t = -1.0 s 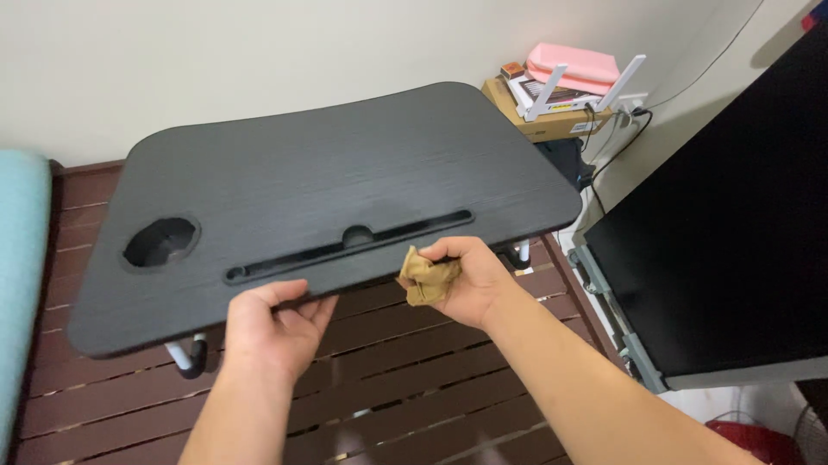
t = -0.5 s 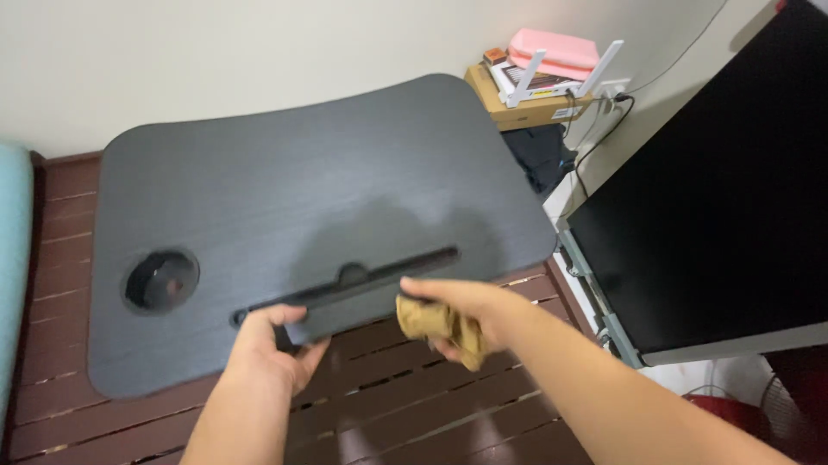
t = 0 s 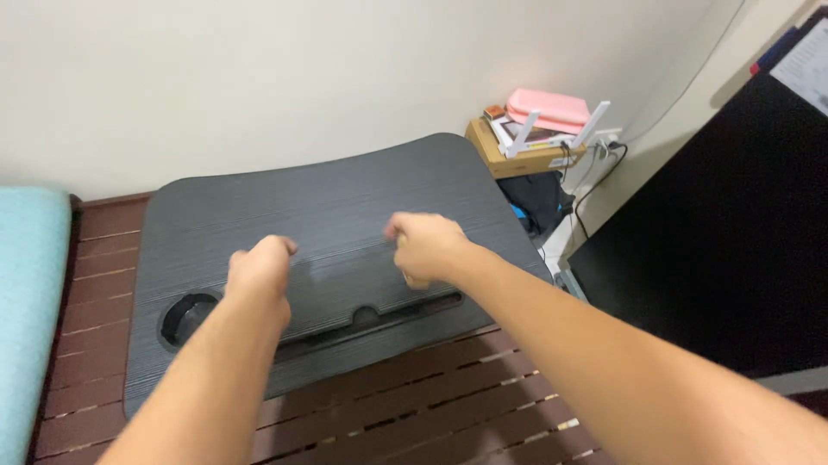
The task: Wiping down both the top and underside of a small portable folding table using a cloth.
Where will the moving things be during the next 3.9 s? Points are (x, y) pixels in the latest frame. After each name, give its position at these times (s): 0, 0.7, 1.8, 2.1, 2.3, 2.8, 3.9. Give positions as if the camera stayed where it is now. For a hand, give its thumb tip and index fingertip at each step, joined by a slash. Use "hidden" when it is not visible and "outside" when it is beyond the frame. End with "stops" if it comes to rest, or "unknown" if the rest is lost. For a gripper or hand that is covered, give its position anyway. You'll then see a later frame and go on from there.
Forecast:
black folding lap table: (334, 258) (335, 245) (343, 245) (326, 241) (361, 255) (377, 304) (348, 288)
tan cloth: (384, 271) (330, 186) (322, 167) (359, 143) (402, 157) (463, 237) (468, 263)
left hand: (301, 240)/(277, 254) (356, 345)/(317, 231) (339, 325)/(351, 274) (251, 352)/(323, 265) (224, 341)/(307, 262) (209, 252)/(289, 225) (261, 232)/(193, 230)
right hand: (406, 253)/(393, 236) (324, 178)/(327, 150) (303, 155)/(316, 148) (338, 127)/(346, 134) (384, 137)/(388, 152) (464, 216)/(457, 228) (464, 250)/(445, 255)

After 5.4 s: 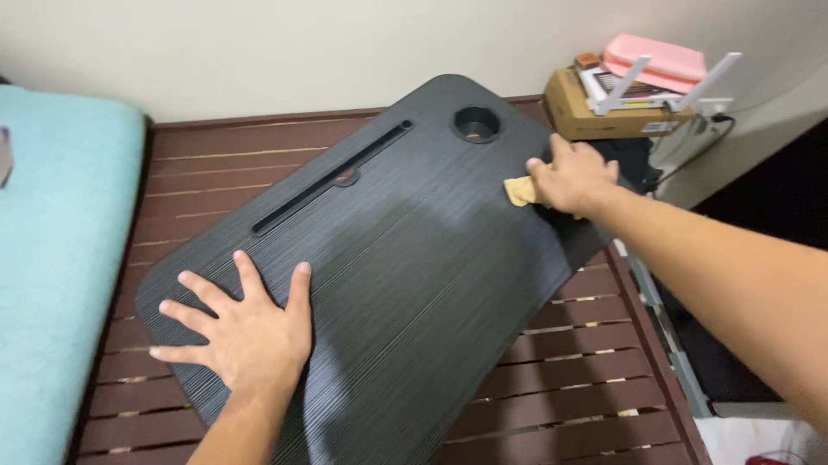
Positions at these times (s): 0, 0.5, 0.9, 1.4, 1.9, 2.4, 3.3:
black folding lap table: (395, 265) (386, 269) (394, 253) (423, 245) (427, 256) (431, 266) (438, 278)
tan cloth: (528, 191) (541, 178) (568, 180) (609, 220) (615, 231) (547, 229) (557, 233)
left hand: (301, 271)/(231, 258) (271, 283)/(150, 303) (266, 259)/(131, 260) (305, 224)/(212, 202) (317, 238)/(242, 201) (397, 258)/(330, 200) (393, 287)/(337, 212)
right hand: (532, 165)/(558, 137) (529, 155)/(552, 127) (575, 152)/(586, 149) (618, 194)/(635, 192) (653, 222)/(661, 223) (565, 220)/(575, 198) (560, 222)/(580, 217)

